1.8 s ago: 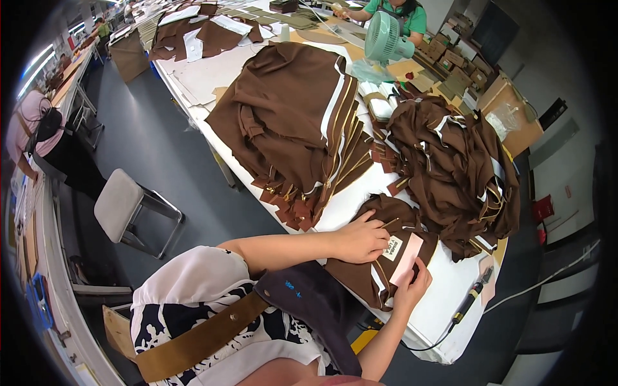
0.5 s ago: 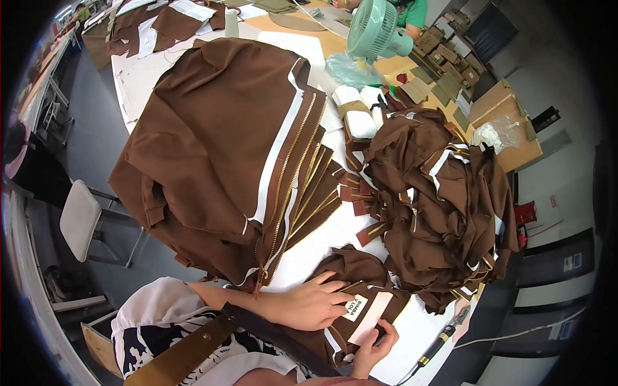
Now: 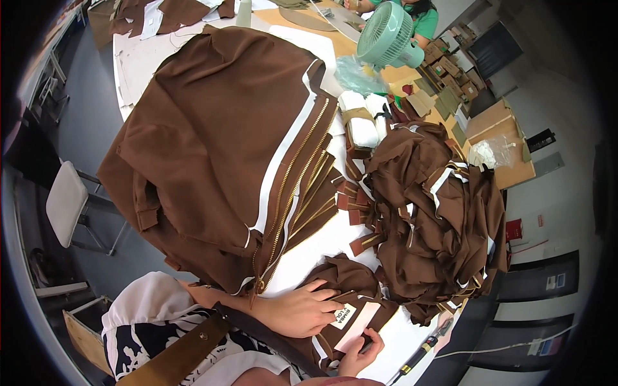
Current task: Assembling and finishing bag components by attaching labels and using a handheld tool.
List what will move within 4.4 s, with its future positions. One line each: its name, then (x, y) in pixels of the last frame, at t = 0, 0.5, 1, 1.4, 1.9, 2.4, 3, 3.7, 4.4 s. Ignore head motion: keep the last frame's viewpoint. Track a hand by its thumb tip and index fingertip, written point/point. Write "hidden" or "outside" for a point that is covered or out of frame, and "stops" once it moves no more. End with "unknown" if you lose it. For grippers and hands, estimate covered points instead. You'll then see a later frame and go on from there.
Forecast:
brown zippered bag lining: (343, 311) (345, 310) (344, 309) (344, 309) (343, 309) (342, 309) (332, 308) (332, 304) (332, 299)
pale pink card: (357, 327) (358, 328) (358, 327) (358, 327) (358, 328) (358, 328) (357, 322) (357, 317) (358, 312)
left hand: (325, 327)/(329, 320) (323, 328)/(328, 321) (323, 329)/(330, 322) (323, 327)/(331, 320) (323, 329)/(327, 321) (323, 328)/(329, 321) (321, 321)/(327, 314) (323, 315)/(329, 310) (332, 291)/(346, 284)
right hand: (360, 341)/(368, 333) (361, 342)/(368, 333) (363, 341)/(369, 333) (363, 341)/(369, 334) (362, 342)/(367, 334) (363, 342)/(368, 335) (363, 337)/(366, 332) (362, 330)/(368, 323) (359, 325)/(366, 316)

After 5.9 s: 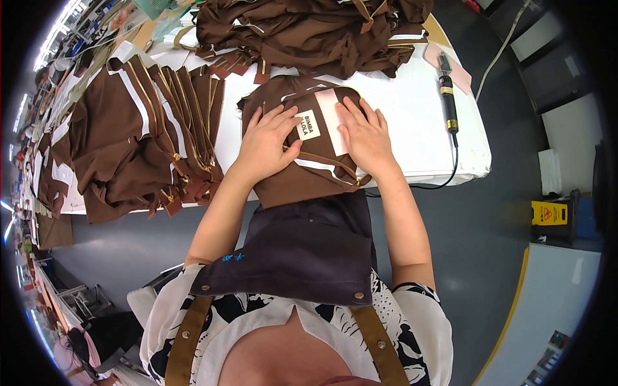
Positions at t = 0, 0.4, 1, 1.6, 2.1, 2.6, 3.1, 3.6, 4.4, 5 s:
brown zippered bag lining: (304, 140) (308, 136) (318, 139) stops
pale pink card: (331, 121) (338, 126) (349, 118) stops
corded handheld mini iron: (447, 93) (447, 93) (446, 87) (411, 144) (377, 171) (368, 167) (351, 121) (377, 174) (371, 178) (353, 119)
left hand: (294, 142)/(296, 122) (298, 139)/(301, 117) (313, 138)/(311, 117) (328, 154)/(311, 116) (316, 146)/(309, 121) (319, 148)/(312, 111) stops
right hand: (342, 126)/(341, 105) (323, 108)/(318, 92) (445, 108)/(455, 99) (407, 175)/(413, 163) (380, 203)/(389, 188) (377, 195)/(394, 190) (362, 145)/(381, 151) (388, 200)/(407, 198) (377, 202)/(396, 203) (364, 139)/(382, 146)

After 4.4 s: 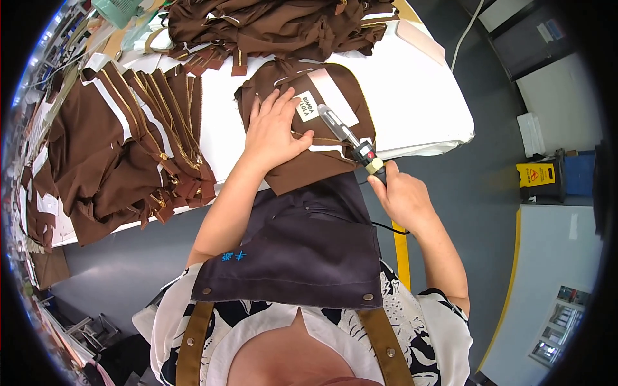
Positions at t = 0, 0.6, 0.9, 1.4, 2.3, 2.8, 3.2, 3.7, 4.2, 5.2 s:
brown zippered bag lining: (304, 124) (304, 124) (304, 124) (304, 124) (304, 124) (304, 124) (312, 123) (319, 124) (75, 96) (127, 136)
pale pink card: (333, 97) (333, 97) (333, 97) (333, 97) (333, 97) (333, 97) (333, 97) (350, 81) (343, 97) (334, 86)
corded handheld mini iron: (364, 153) (340, 97) (352, 120) (380, 159) (357, 135) (390, 99) (434, 53) (419, 63) stops
left hand: (307, 133)/(294, 99) (306, 134)/(294, 99) (306, 133)/(294, 99) (305, 133)/(294, 99) (304, 135)/(301, 112) (306, 131)/(298, 106) (268, 103)/(242, 82) (282, 77)/(282, 60) unknown
right hand: (372, 178)/(390, 177) (351, 117)/(368, 123) (363, 143)/(380, 145) (391, 181)/(409, 178) (365, 158)/(384, 162) (402, 116)/(407, 129) (422, 69)/(432, 72) (343, 86)/(345, 75) (345, 74)/(350, 64) outside

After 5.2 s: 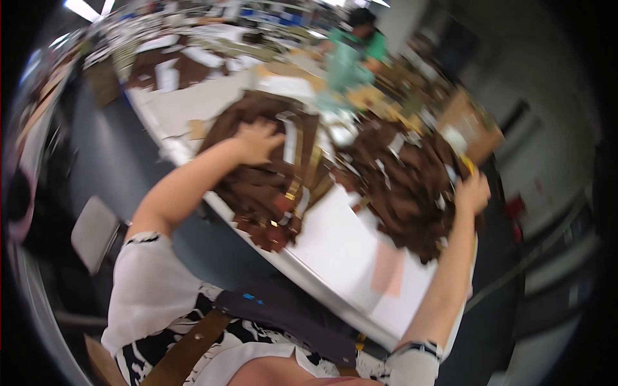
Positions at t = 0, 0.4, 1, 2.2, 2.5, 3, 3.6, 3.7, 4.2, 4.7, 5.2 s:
brown zippered bag lining: (266, 150) (253, 145) (264, 128) stops
brown zippered bag lining: hidden (457, 125) (357, 235) (341, 256) (336, 250) (348, 249) (345, 252) (346, 254) (342, 248) (339, 254) (339, 252)
left hand: (275, 166)/(283, 135) (281, 158)/(279, 130) (331, 267)/(344, 247) (328, 244)/(333, 237) (324, 229)/(331, 218) (325, 245)/(332, 225) (348, 250)/(371, 220) (362, 255)/(386, 247) (326, 257)/(332, 241) (313, 286)/(339, 250) (325, 291)/(338, 248)
right hand: (463, 183)/(474, 178) (486, 160)/(490, 151) (368, 276)/(371, 262) (358, 267)/(369, 253) (367, 253)/(373, 246) (384, 243)/(395, 229) (359, 273)/(368, 262) (352, 272)/(358, 263) (371, 269)/(386, 262) (371, 265)/(375, 259) (346, 274)/(370, 259)

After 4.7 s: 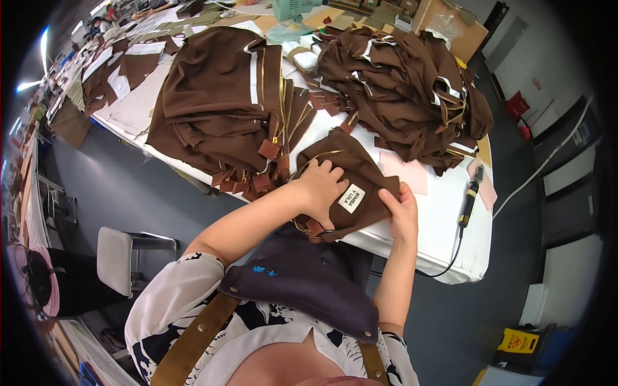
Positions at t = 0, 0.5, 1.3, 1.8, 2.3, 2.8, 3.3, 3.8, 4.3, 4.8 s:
pale pink card: (404, 172) (404, 172) (404, 172) (404, 172) (404, 172) (404, 172) (404, 172) (418, 180) (427, 194) (402, 196)
brown zippered bag lining: (343, 185) (342, 184) (331, 189) (327, 174) (338, 178) (339, 174) (345, 172) (345, 173) (344, 173) (338, 170)
left hand: (325, 228)/(342, 181) (339, 230)/(340, 180) (340, 211)/(348, 175) (347, 185)/(347, 155) (333, 230)/(344, 207) (321, 210)/(336, 209) (333, 228)/(357, 205) (340, 239)/(361, 213) (338, 236)/(368, 213) (340, 238)/(361, 223)
right hand: (380, 190)/(383, 181) (357, 206)/(378, 183) (380, 192)/(389, 189) (355, 210)/(374, 200) (382, 196)/(381, 188) (363, 168)/(357, 150) (403, 171)/(406, 160) (400, 198)/(420, 177) (417, 197)/(427, 195) (400, 196)/(403, 197)

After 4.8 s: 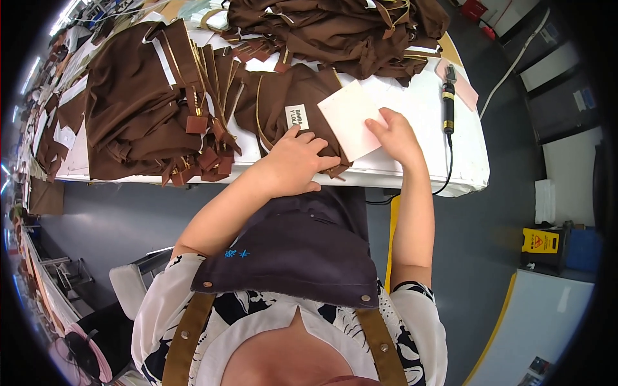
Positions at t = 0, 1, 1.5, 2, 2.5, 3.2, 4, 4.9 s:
pale pink card: (353, 120) (332, 106) (329, 112) (323, 111) (315, 107) (316, 108) (341, 119) (347, 116)
brown zippered bag lining: (288, 116) (288, 122) (288, 119) (282, 117) (277, 118) (276, 117) (303, 118) (307, 119)
left hand: (316, 185)/(332, 162) (313, 173)/(330, 162) (309, 174)/(327, 162) (311, 147)/(314, 129) (306, 151)/(311, 117) (306, 144)/(309, 110) (329, 163)/(328, 127) (319, 189)/(344, 185)
right hand: (367, 120)/(371, 120) (350, 104)/(355, 115) (348, 110)/(351, 117) (334, 124)/(343, 125) (328, 111)/(333, 95) (318, 112)/(319, 113) (354, 132)/(366, 107) (339, 138)/(345, 109)

